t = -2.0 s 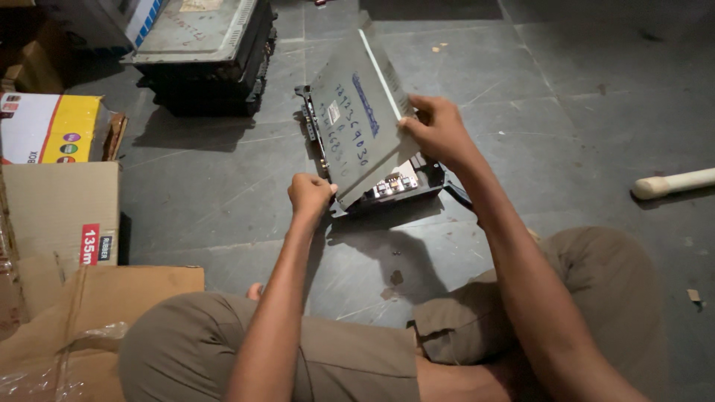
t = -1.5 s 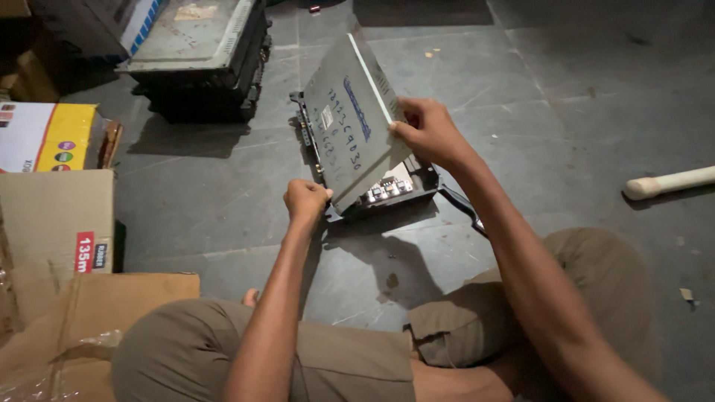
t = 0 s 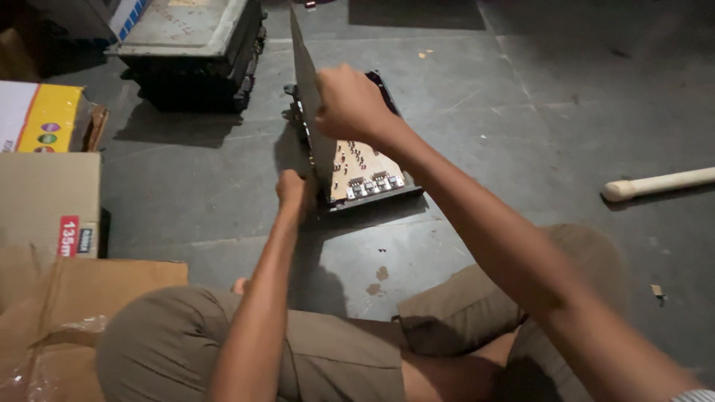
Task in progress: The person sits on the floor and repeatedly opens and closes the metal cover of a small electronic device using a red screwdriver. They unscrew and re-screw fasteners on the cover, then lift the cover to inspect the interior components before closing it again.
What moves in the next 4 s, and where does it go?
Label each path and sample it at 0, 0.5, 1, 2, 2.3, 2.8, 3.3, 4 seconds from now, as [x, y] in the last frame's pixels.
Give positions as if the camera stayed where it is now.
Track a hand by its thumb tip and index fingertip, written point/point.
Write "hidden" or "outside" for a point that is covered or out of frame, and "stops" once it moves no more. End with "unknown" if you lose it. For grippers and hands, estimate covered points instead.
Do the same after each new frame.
grey metal cover with blue writing: [312, 106] [327, 105] [347, 117] [357, 116] [354, 113] [351, 113] [357, 127] [351, 136]
right hand: [329, 107]/[332, 99] [362, 108]/[354, 83] [403, 122]/[410, 101] [404, 124]/[411, 103] [403, 123]/[404, 103] [402, 125]/[401, 112] [412, 149]/[413, 135] [402, 150]/[406, 136]

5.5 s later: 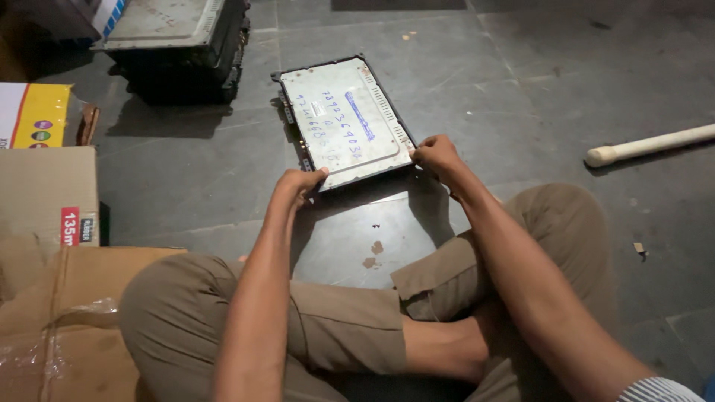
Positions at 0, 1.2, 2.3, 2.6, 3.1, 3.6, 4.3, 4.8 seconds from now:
red screwdriver: hidden hidden [353, 141] [351, 143] [349, 139] [352, 144] [349, 143] [339, 143]
left hand: [327, 172]/[314, 187] [312, 155]/[309, 149] [324, 147]/[326, 154] [322, 147]/[326, 154] [322, 147]/[326, 156] [324, 159]/[328, 157] [325, 159]/[328, 160] [325, 168]/[328, 160]
right hand: [413, 154]/[416, 157] [421, 142]/[424, 141] [345, 138]/[358, 125] [344, 140]/[356, 124] [342, 138]/[351, 123] [341, 143]/[363, 127] [339, 142]/[359, 124] [341, 146]/[337, 122]

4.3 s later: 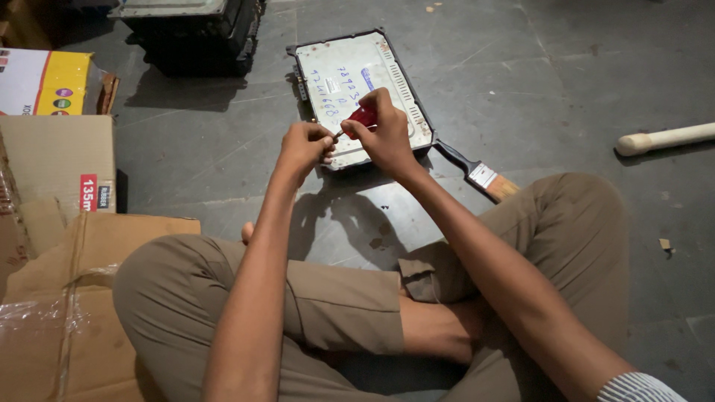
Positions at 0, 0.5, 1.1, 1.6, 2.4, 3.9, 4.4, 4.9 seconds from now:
red screwdriver: [354, 123] [343, 123] [336, 135] [335, 135] [343, 136] [347, 117] stops
left hand: [330, 140]/[333, 140] [330, 149]/[333, 140] [329, 156]/[332, 149] [334, 155]/[329, 146] [322, 158]/[328, 150] [330, 138]/[332, 137] stops
right hand: [343, 122]/[365, 103] [346, 126]/[341, 100] [335, 140]/[331, 118] [336, 149]/[327, 120] [350, 136]/[337, 115] [354, 121]/[347, 99] stops

